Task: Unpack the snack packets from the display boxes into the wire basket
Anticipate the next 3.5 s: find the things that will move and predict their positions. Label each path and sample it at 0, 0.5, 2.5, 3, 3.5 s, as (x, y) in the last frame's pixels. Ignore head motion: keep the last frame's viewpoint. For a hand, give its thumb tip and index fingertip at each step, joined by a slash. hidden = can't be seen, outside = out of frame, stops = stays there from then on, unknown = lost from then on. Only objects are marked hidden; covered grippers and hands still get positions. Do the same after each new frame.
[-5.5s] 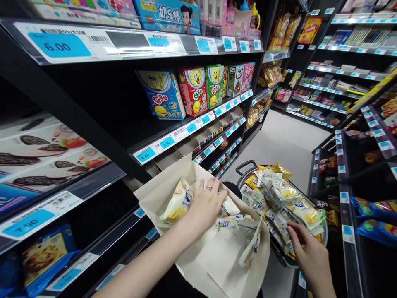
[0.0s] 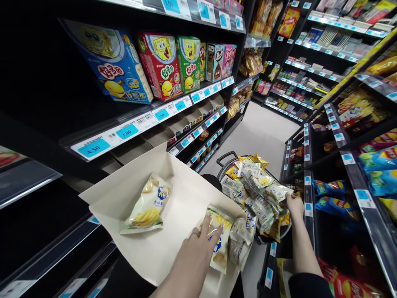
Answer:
pale green snack packet: (217, 238) (202, 228) (213, 226) (214, 236) (217, 238)
pale green snack packet: (241, 238) (241, 238) hidden (293, 222) (294, 226)
left hand: (194, 253)/(220, 227) (193, 219)/(193, 234) (192, 255)/(218, 230) (191, 265)/(218, 225) (195, 252)/(217, 225)
right hand: (287, 193)/(289, 196) (297, 207)/(294, 207) unknown

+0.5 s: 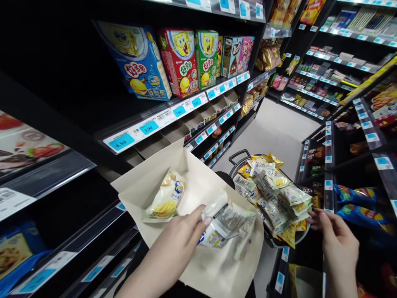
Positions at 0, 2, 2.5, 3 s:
pale green snack packet: (215, 223) (225, 222) (225, 232) (229, 234)
pale green snack packet: (243, 232) hidden (310, 227) (311, 231)
left hand: (209, 215)/(209, 229) (206, 248)/(231, 227) (205, 257)/(231, 222) (209, 246)/(230, 222)

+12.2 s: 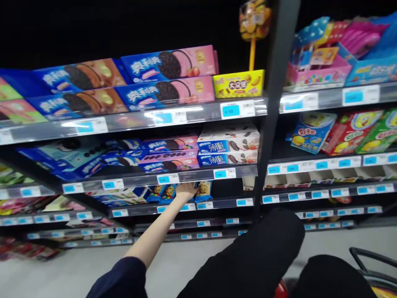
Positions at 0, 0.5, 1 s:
blue cookie pack: (186, 190) (197, 222) (189, 196)
left hand: (199, 186)/(196, 181) (182, 220)/(195, 231) (187, 203)/(187, 191)

